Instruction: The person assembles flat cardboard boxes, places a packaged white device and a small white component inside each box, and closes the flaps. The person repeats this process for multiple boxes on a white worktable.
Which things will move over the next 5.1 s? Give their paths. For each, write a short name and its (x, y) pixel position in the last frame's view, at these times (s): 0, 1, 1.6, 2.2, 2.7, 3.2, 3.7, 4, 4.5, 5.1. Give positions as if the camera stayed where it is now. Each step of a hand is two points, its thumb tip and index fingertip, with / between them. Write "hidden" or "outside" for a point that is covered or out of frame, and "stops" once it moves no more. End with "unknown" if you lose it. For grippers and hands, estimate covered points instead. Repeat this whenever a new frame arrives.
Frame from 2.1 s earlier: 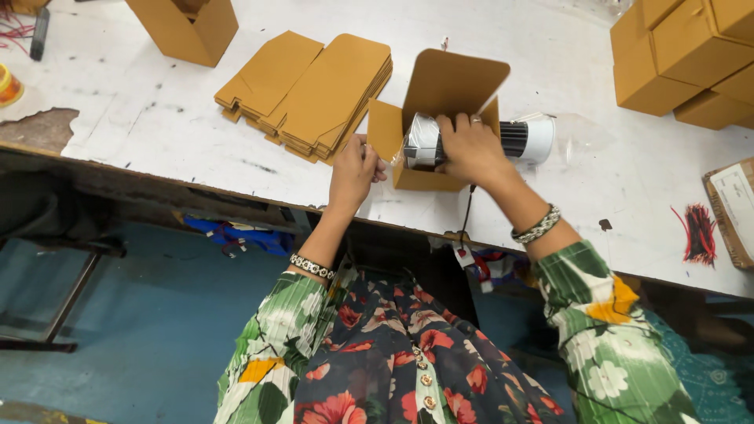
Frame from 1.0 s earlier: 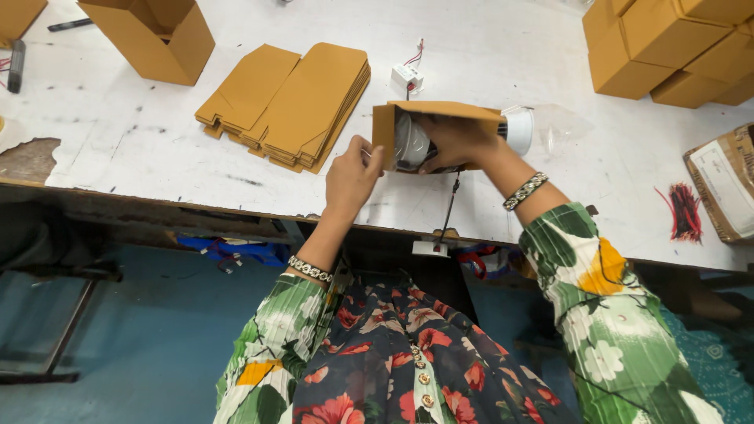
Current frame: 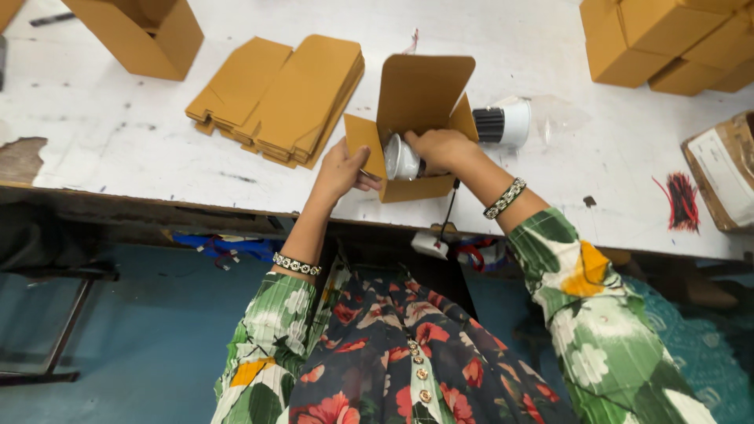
small white driver module with wires: (429, 245) (407, 249) (515, 204) (384, 135) (397, 145) (394, 158) (394, 157) hidden hidden hidden
left hand: (368, 142)/(370, 139) (415, 231)/(416, 201) (386, 202)/(362, 161) (387, 207)/(363, 163) (390, 208)/(369, 164) (389, 207)/(364, 161) (386, 160)/(388, 145) (409, 159)/(400, 155) (391, 180)/(390, 176) (388, 188)/(386, 180)
right hand: (427, 177)/(411, 140) (420, 248)/(407, 248) (495, 218)/(523, 198) (387, 156)/(383, 122) (403, 167)/(402, 143) (441, 164)/(438, 138) (438, 175)/(433, 170) (434, 170)/(423, 170) (489, 135)/(486, 130) (466, 125)/(454, 104)

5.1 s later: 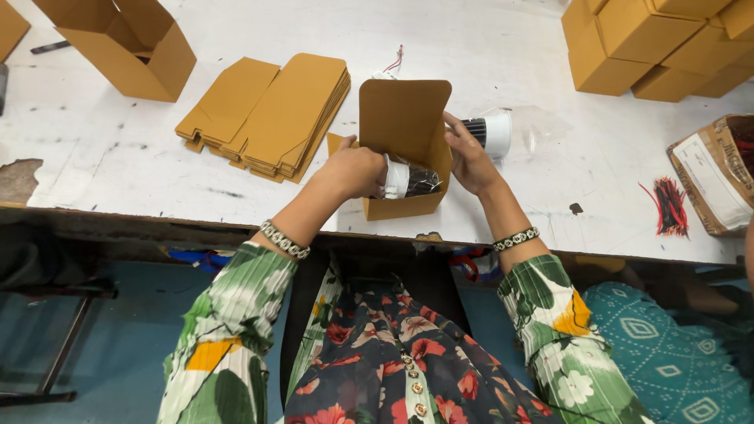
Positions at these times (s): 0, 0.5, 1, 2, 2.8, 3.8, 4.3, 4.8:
brown cardboard box: (405, 170) (405, 169) (394, 173) (399, 174) (400, 183) (392, 181) stops
left hand: (375, 197)/(372, 189) (403, 209)/(380, 205) (314, 160)/(322, 154) (413, 219)/(402, 169) (408, 214)/(402, 173) (377, 206)/(379, 177) (373, 202)/(381, 181) (386, 213)/(380, 191)
right hand: (448, 133)/(437, 113) (449, 130)/(434, 118) (437, 137)/(433, 129) (405, 158)/(405, 144) (440, 138)/(419, 145) (397, 206)/(398, 171) (405, 199)/(394, 178) (395, 215)/(399, 189)

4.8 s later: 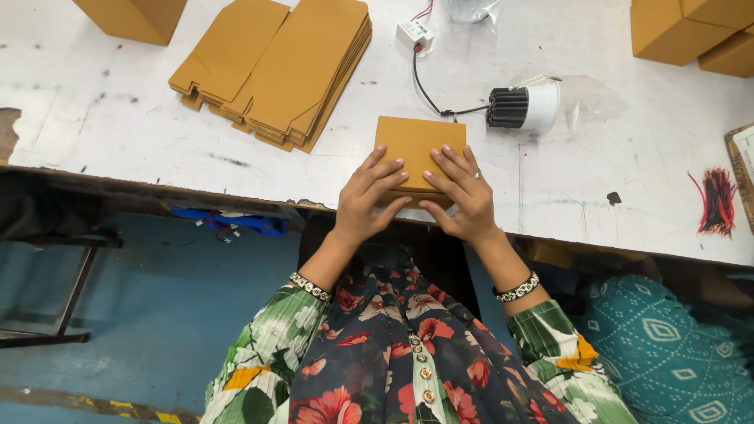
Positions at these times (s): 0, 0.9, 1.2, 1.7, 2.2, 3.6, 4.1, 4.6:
left hand: (408, 197)/(405, 175) (399, 200)/(381, 166) (392, 197)/(385, 165) (393, 197)/(386, 167) (380, 195)/(376, 177) (400, 180)/(395, 169) (392, 181)/(391, 163) (383, 176)/(385, 162)
right hand: (419, 200)/(426, 174) (389, 205)/(389, 183) (381, 188)/(384, 175) (382, 190)/(385, 178) (380, 191)/(384, 182) (428, 181)/(430, 168) (432, 202)/(441, 160) (429, 190)/(437, 158)

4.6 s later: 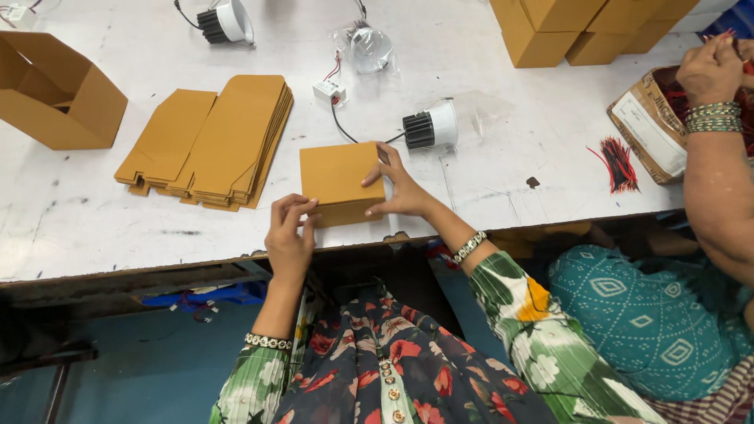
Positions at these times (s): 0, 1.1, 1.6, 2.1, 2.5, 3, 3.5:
brown cardboard box: (343, 183) (531, 93) (483, 12) outside outside (525, 5) (525, 5)
left hand: (316, 213)/(313, 200) (407, 221)/(406, 212) (408, 212)/(405, 202) (401, 248)/(395, 247) (402, 220)/(400, 209) (407, 209)/(403, 194) (228, 111)/(214, 96)
right hand: (366, 216)/(365, 186) (509, 124)/(537, 97) (469, 46)/(488, 15) (466, 21)/outside (465, 25)/(489, 4) (461, 147)/(462, 144) (412, 210)/(412, 211)

